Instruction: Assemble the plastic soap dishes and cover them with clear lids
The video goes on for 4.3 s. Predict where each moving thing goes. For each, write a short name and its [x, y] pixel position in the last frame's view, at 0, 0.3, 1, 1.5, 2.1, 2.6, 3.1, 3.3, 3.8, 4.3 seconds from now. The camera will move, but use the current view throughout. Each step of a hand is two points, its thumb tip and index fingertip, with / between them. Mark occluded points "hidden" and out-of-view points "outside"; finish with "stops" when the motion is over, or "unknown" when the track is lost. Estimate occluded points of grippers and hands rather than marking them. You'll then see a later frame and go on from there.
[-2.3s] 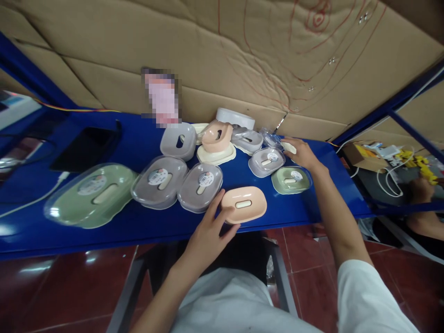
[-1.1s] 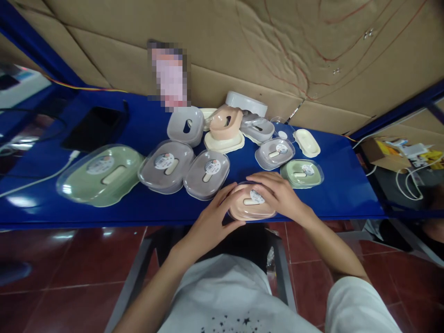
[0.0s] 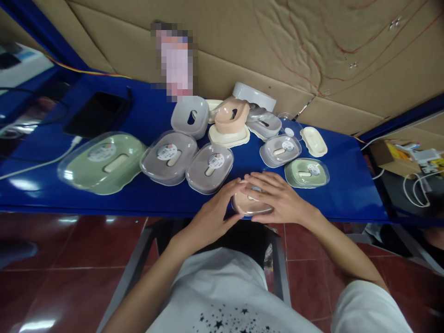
peach soap dish with cream base: [253, 201] [253, 202] [330, 195] [338, 155] [344, 151] stops
clear lid with sticker: [253, 198] [253, 199] [330, 194] [338, 154] [345, 150] stops
cream soap dish base: [314, 142] [314, 142] [314, 142] [314, 142] [313, 135] [312, 138] [311, 136] [313, 134] [320, 114] [295, 119]
grey slotted soap dish insert: [190, 117] [190, 117] [190, 117] [190, 117] [190, 117] [190, 117] [190, 117] [190, 117] [194, 108] [193, 111]
left hand: [240, 212]/[246, 184] [240, 212]/[248, 186] [241, 212]/[249, 192] [240, 211]/[249, 201] [242, 210]/[249, 202] [243, 210]/[249, 202] [244, 212]/[250, 204] [241, 213]/[249, 203] [206, 128]/[193, 106] [201, 133]/[191, 118]
right hand: [251, 218]/[242, 187] [251, 216]/[243, 187] [321, 202]/[340, 187] [334, 148]/[344, 146] [305, 146]/[309, 140] [309, 142]/[311, 141] [307, 142]/[309, 143] [307, 142]/[309, 144] [313, 131]/[315, 132] [294, 136]/[294, 134]

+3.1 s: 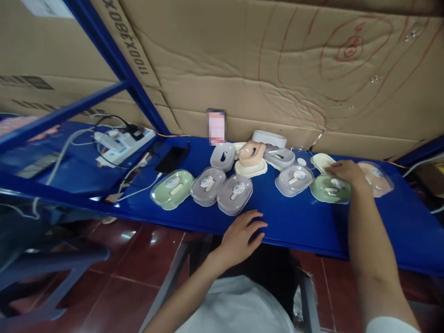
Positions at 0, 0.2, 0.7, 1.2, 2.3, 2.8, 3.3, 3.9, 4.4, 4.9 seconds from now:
cream soap dish base: [324, 165] [327, 164] [324, 150] [300, 157] [279, 196] [273, 207] [294, 197] hidden hidden hidden
grey slotted soap dish insert: [223, 156] [223, 156] [225, 151] [225, 152] [282, 199] [274, 207] [293, 199] [330, 159] [333, 156] [333, 156]
clear lid with sticker: [300, 158] [300, 158] [300, 158] [300, 158] [300, 158] [300, 158] [300, 158] [300, 158] [303, 156] [323, 164]
cream soap dish base: [251, 168] [251, 168] [251, 168] [251, 168] [251, 168] [251, 168] [251, 168] [251, 168] [251, 168] [266, 178]
left hand: [262, 234]/[268, 227] [258, 233]/[266, 225] [233, 163]/[225, 150] [229, 167]/[223, 157] [266, 221]/[270, 207] [262, 226]/[266, 217] [256, 227]/[265, 217] [258, 223]/[266, 220] [262, 191]/[264, 183] [265, 190]/[269, 189]
right hand: [327, 169]/[330, 170] [328, 169]/[330, 171] [328, 160]/[332, 159] [308, 165]/[309, 163] [305, 221]/[315, 194] [284, 232]/[279, 219] [309, 225]/[304, 207] [334, 164]/[334, 162] [299, 164]/[300, 164] [345, 171]/[337, 173]

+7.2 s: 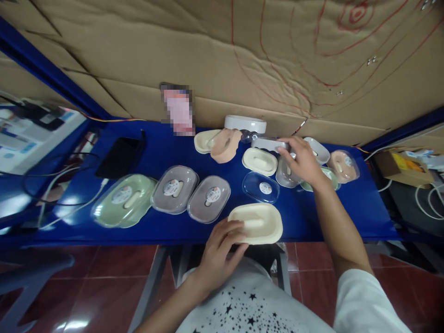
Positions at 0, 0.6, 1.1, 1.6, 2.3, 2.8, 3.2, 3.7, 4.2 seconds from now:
clear lid with sticker: [261, 187] [261, 187] [261, 187] [261, 187] [261, 187] [259, 185] [255, 208] [257, 216] [257, 218]
cream soap dish base: [255, 224] [256, 216] [252, 218] [292, 220] [260, 220] [249, 220] [253, 218] stops
grey slotted soap dish insert: [269, 143] [256, 238] [253, 229] [250, 219] [259, 221] [249, 221] [252, 220] [256, 219] [257, 221]
left hand: [243, 242]/[245, 240] [242, 236]/[246, 232] [243, 239]/[248, 232] [237, 239]/[241, 233] [248, 238]/[253, 233] [239, 240]/[243, 235] [242, 237]/[239, 218] [248, 235]/[246, 210] [249, 237]/[246, 209]
right hand: [278, 151]/[274, 145] [270, 244]/[263, 239] [269, 235]/[261, 224] [302, 241]/[299, 231] [272, 237]/[267, 223] [266, 205]/[264, 185] [272, 223]/[265, 205] [271, 233]/[266, 222] [272, 234]/[261, 224]

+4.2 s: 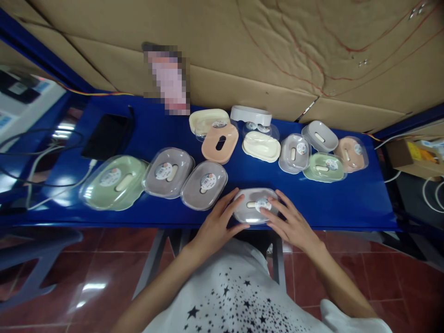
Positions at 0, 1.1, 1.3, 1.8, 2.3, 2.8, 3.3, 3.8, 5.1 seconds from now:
clear lid with sticker: [255, 204] [315, 120] [302, 124] stops
grey slotted soap dish insert: [255, 207] [314, 124] [302, 127] [299, 128] stops
peach slotted soap dish insert: [220, 142] [228, 139] [229, 138] [227, 136] [252, 189] [245, 207] [251, 192] [251, 193] [252, 202]
grey slotted soap dish insert: [251, 116] [251, 116] [251, 116] [249, 114] [294, 187] [266, 198] [294, 197] [299, 193] [300, 190]
left hand: [246, 223]/[244, 195] [231, 156]/[231, 154] [236, 159]/[232, 150] [223, 148]/[225, 144] [244, 210]/[253, 209] [242, 219]/[251, 207] [238, 212]/[243, 204] [237, 212]/[242, 205] [244, 218]/[249, 207]
right hand: [270, 220]/[260, 210] [317, 133]/[327, 118] [307, 134]/[316, 119] [260, 121]/[256, 110] [300, 209]/[303, 197] [281, 218]/[275, 206] [301, 218]/[297, 205] [305, 213]/[302, 203] [232, 130]/[226, 127]

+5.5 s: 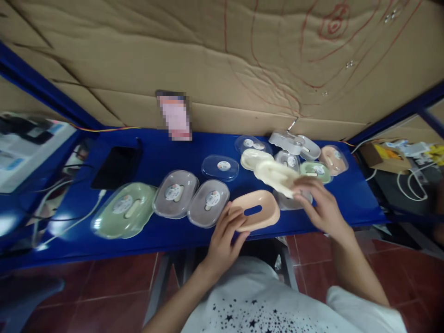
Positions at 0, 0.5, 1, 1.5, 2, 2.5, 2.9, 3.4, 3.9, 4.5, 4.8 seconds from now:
peach slotted soap dish insert: [254, 210] [262, 202] [263, 202] [261, 201] [262, 200] [256, 203] [257, 189] [250, 178] [245, 175] stops
grey slotted soap dish insert: [291, 199] [291, 199] [291, 199] [291, 199] [291, 199] [302, 195] [290, 205] [259, 203] [257, 206] [302, 202] [282, 204]
cream soap dish base: [280, 178] [266, 221] [268, 214] [264, 202] [263, 201] [256, 203] [258, 189] [249, 178] [247, 177] stops
cream soap dish base: [254, 160] [254, 160] [254, 160] [254, 160] [254, 160] [254, 160] [254, 160] [254, 160] [257, 153] [269, 208] [262, 204]
left hand: [244, 232]/[247, 220] [254, 220]/[258, 209] [251, 217]/[259, 209] [257, 219]/[258, 197] [254, 217]/[256, 198] [250, 220]/[254, 204] [238, 200]/[256, 182] [250, 172]/[254, 166] [266, 167]/[267, 168] [283, 229]/[287, 222] [280, 234]/[286, 226]
right hand: [295, 196]/[290, 191] [275, 232]/[268, 231] [275, 225]/[272, 211] [275, 223]/[267, 214] [272, 224]/[270, 213] [288, 217]/[284, 206] [288, 221]/[289, 206] [263, 221]/[260, 207] [273, 222]/[267, 215] [306, 216]/[308, 210] [292, 219]/[290, 214]

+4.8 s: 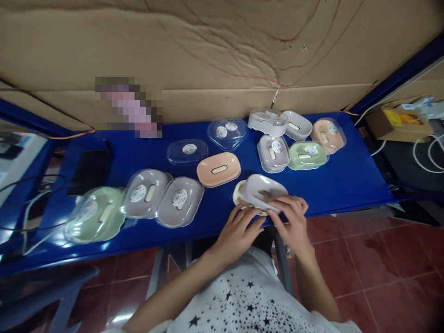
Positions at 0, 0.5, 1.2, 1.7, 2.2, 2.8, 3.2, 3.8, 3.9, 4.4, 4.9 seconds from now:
peach slotted soap dish insert: [219, 169] [219, 169] [219, 169] [219, 169] [219, 169] [219, 169] [221, 165] [217, 214] [222, 224] [231, 207] [229, 205]
grey slotted soap dish insert: [265, 193] [241, 196] [247, 190] [252, 191] [256, 195] [256, 196] [247, 193] [226, 171] [211, 164] [185, 153] [185, 153]
cream soap dish base: [219, 169] [219, 169] [219, 169] [219, 169] [219, 169] [219, 169] [221, 166] [216, 213] [221, 224] [232, 207] [229, 206]
cream soap dish base: [244, 195] [240, 198] [247, 190] hidden hidden hidden [247, 194] [216, 169] [211, 165] [186, 154] [186, 154]
clear lid with sticker: [187, 151] [187, 151] [189, 147] [252, 189] [257, 194] [256, 194] [248, 191] [226, 169] [211, 160] [184, 150] [184, 150]
clear lid with sticker: [227, 132] [227, 132] [227, 132] [227, 132] [227, 132] [227, 132] [227, 132] [227, 132] [227, 132] [228, 136] [229, 203]
left hand: [259, 226]/[266, 218] [238, 217]/[241, 205] [191, 155]/[190, 136] [245, 205]/[253, 181] [250, 211]/[257, 188] [253, 214]/[258, 189] [218, 179]/[218, 154] [212, 233]/[207, 207] [218, 244]/[215, 221] [226, 225]/[224, 205] [224, 221]/[209, 194]
right hand: [272, 210]/[269, 204] [249, 222]/[238, 211] [254, 211]/[248, 200] [260, 208]/[267, 185] [263, 214]/[266, 193] [265, 216]/[264, 194] [256, 208]/[248, 188] [238, 184]/[231, 164] [229, 164]/[223, 149] [232, 151]/[235, 138] [246, 219]/[231, 207]

